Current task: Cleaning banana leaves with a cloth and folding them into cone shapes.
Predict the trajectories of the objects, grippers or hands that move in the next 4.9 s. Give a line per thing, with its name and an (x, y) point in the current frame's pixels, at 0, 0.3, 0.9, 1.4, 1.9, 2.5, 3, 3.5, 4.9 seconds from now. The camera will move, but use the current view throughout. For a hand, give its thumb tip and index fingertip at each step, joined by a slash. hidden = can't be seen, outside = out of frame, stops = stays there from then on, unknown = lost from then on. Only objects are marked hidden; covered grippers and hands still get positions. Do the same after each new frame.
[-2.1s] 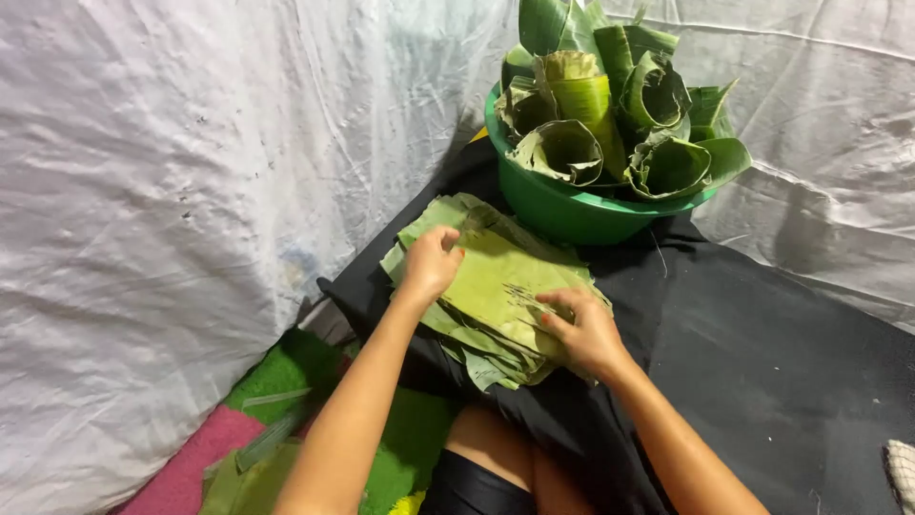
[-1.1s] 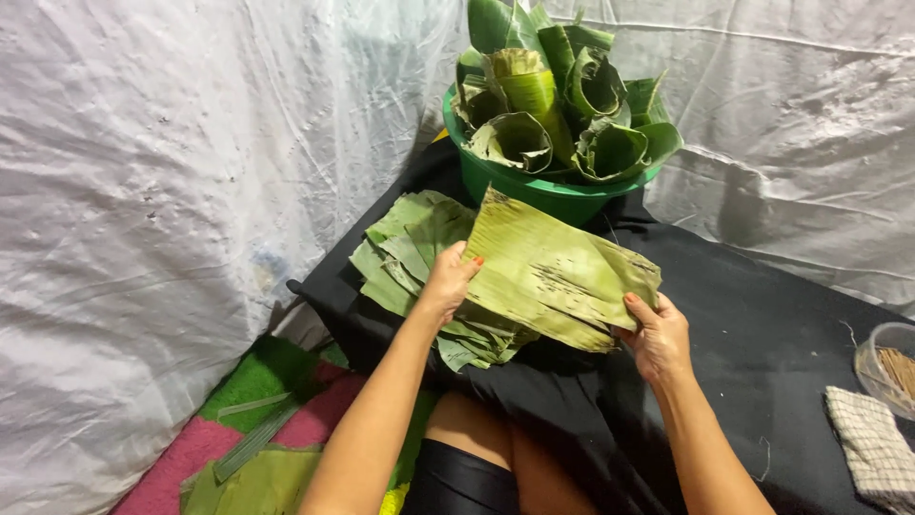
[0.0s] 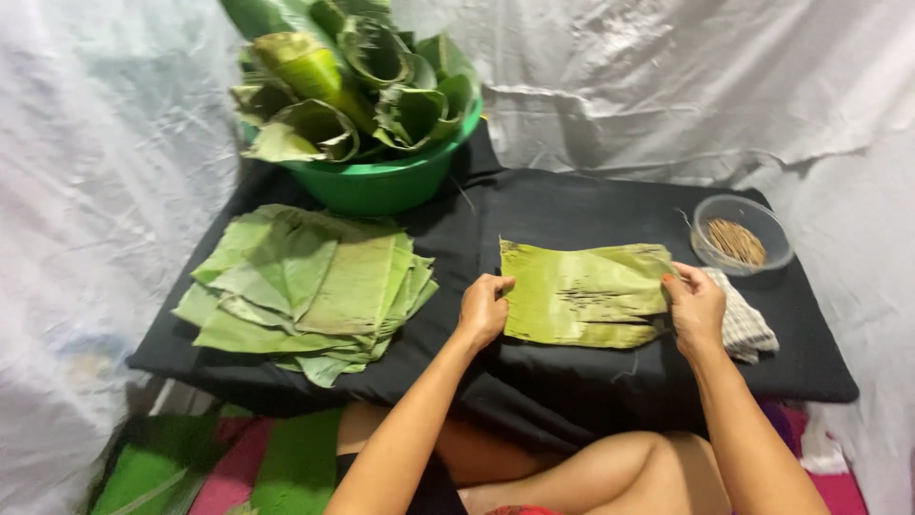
white checked cloth: (741, 318) (721, 304) (594, 284) (621, 289) (562, 271) (589, 264) (657, 275) (614, 297) (771, 337)
left hand: (503, 301)/(511, 283) (504, 306)/(517, 283) (519, 310)/(524, 279) (519, 312)/(522, 278) (521, 314)/(523, 278) (524, 314)/(525, 279) (522, 313)/(524, 280) (521, 313)/(524, 279) (516, 314)/(512, 258)
right hand: (666, 281)/(668, 268) (700, 326)/(704, 298) (602, 310)/(588, 287) (605, 322)/(595, 301) (548, 298)/(537, 283) (589, 296)/(568, 278) (657, 303)/(634, 287) (608, 323)/(592, 311) (689, 305)/(688, 289)

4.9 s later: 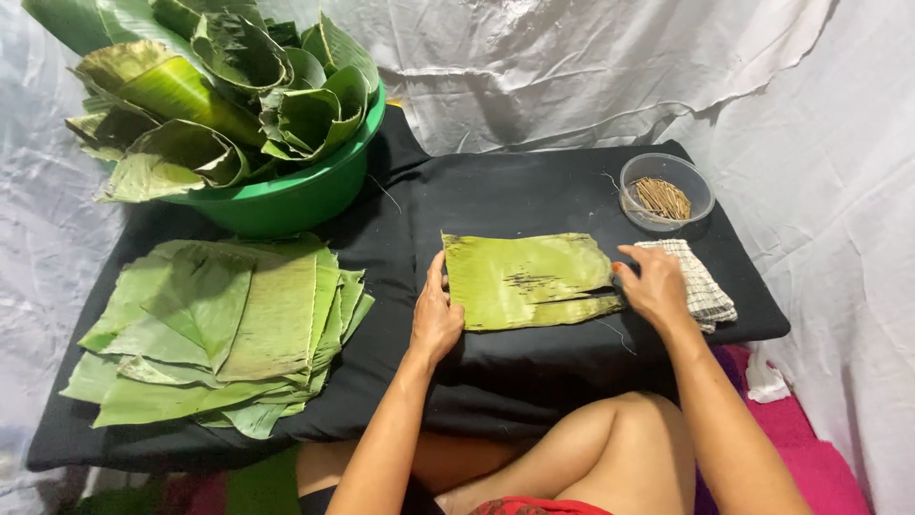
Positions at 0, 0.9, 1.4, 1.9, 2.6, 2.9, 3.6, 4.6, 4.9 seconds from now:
yellow-green torn banana leaf: (530, 280) (548, 278) (549, 283) stops
white checked cloth: (692, 282) (692, 282) (659, 242) (521, 261) (527, 265) (551, 267) (570, 276) (706, 285) (706, 285)
left hand: (456, 311)/(442, 253) (459, 283)/(474, 265) (473, 294)/(472, 271) (468, 297)/(472, 273) (466, 295)/(471, 271) (466, 296)/(469, 273) (463, 295)/(469, 269) (462, 298)/(470, 271) (460, 297)/(451, 254)
right hand: (621, 267)/(619, 251) (646, 252)/(624, 249) (661, 266)/(649, 250) (518, 285)/(503, 272) (523, 288)/(505, 279) (552, 289)/(529, 279) (567, 298)/(545, 291) (668, 319)/(671, 317) (662, 292)/(667, 271)

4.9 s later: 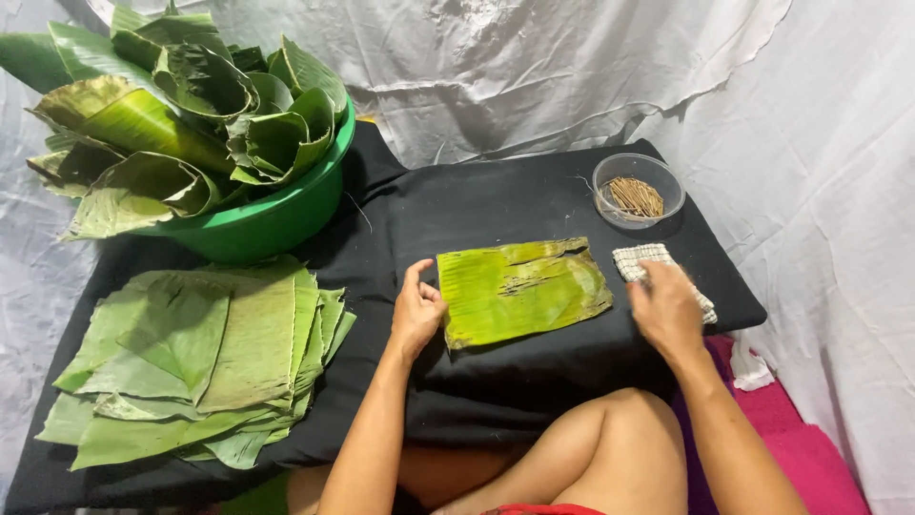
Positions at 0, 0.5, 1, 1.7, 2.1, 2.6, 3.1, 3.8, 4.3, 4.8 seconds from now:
yellow-green torn banana leaf: (522, 292) (523, 277) (545, 284) (528, 316) (502, 309) (503, 302) (502, 301) (525, 289) (525, 295) (518, 295)
white checked cloth: (659, 278) (659, 278) (659, 278) (659, 278) (659, 278) (659, 278) (659, 278) (659, 278) (668, 270) (564, 270)
left hand: (439, 307)/(427, 264) (451, 298)/(456, 284) (441, 310)/(467, 292) (469, 306)/(461, 281) (456, 297)/(459, 290) (453, 298)/(454, 288) (457, 292)/(465, 284) (450, 299)/(463, 288) (439, 277)/(465, 267) (443, 296)/(438, 264)
right hand: (637, 287)/(640, 266) (603, 281)/(610, 254) (639, 242)/(609, 249) (573, 266)/(572, 223) (549, 246)/(550, 217) (558, 271)/(558, 251) (544, 255)/(548, 248) (611, 254)/(617, 244) (672, 295)/(651, 271) (559, 298)/(552, 278)

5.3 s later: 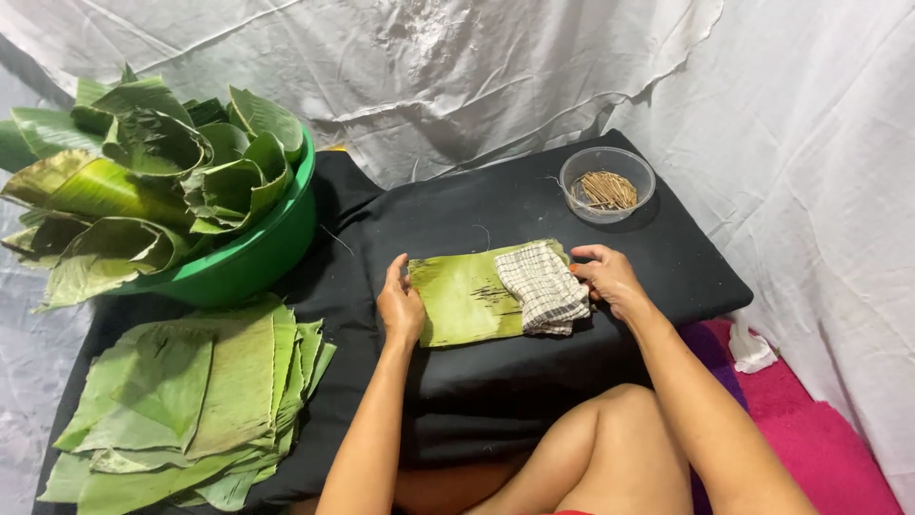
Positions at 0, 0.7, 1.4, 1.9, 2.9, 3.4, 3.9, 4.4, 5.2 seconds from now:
white checked cloth: (542, 288) (534, 279) (527, 268) (436, 283) (433, 274) (489, 281) (471, 272) (496, 275) (454, 291)
left hand: (411, 290)/(403, 254) (554, 309)/(558, 285) (530, 293)/(543, 273) (439, 306)/(454, 287) (437, 295)/(449, 279) (488, 302)/(508, 287) (463, 295)/(488, 278) (499, 304)/(516, 285) (422, 308)/(411, 278)
right hand: (571, 269)/(576, 252) (576, 274)/(573, 272) (576, 275)/(570, 269) stops

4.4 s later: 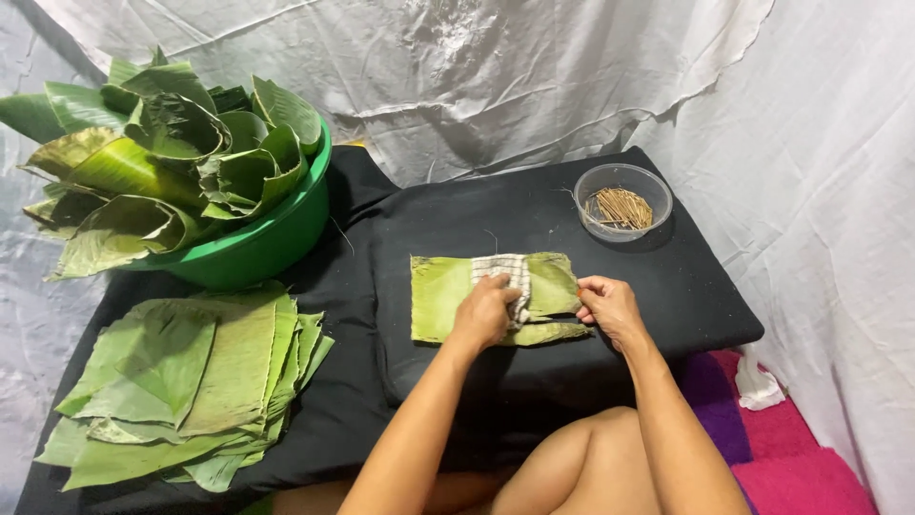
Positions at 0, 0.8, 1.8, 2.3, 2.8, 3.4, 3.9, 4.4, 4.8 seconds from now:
yellow-green torn banana leaf: (497, 298) (501, 297) (487, 296) (490, 299) (485, 300) (486, 304) (483, 303) (494, 319) (484, 334)
white checked cloth: (502, 285) (458, 297) (529, 282) (470, 290) (594, 262) (612, 272) stops
left hand: (502, 314)/(521, 296) (425, 312)/(417, 280) (413, 331)/(418, 290) (411, 331)/(418, 294) (410, 332)/(416, 291) (409, 318)/(379, 275) (418, 314)/(408, 288) (449, 362)/(438, 325) (447, 336)/(452, 303)
right hand: (581, 294)/(577, 284) (579, 292)/(572, 283) (543, 305)/(536, 280) (496, 310)/(477, 291) (612, 285)/(600, 267) (553, 283)/(564, 257) (568, 297)/(560, 304) (557, 306)/(558, 302) (528, 315)/(530, 302)

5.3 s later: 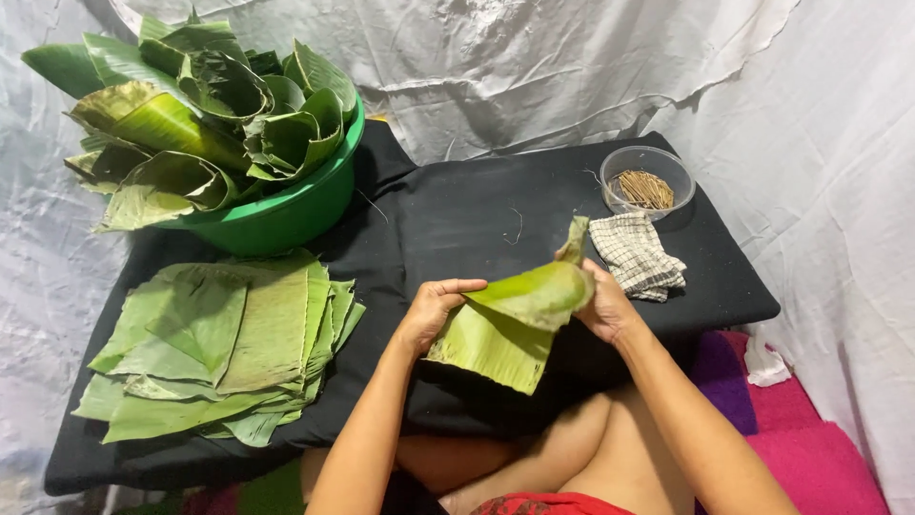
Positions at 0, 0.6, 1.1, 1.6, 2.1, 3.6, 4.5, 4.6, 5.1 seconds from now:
yellow-green torn banana leaf: (510, 315) (508, 298) (508, 302) (510, 299) (516, 314) (512, 305) (513, 285) stops
right hand: (568, 262)/(558, 252) (535, 292)/(540, 270) (527, 294)/(542, 261) (533, 300)/(538, 276) (540, 299)/(539, 281) (544, 283)/(525, 264) (554, 263)/(566, 235) (549, 270)/(558, 243) (548, 267)/(559, 250)

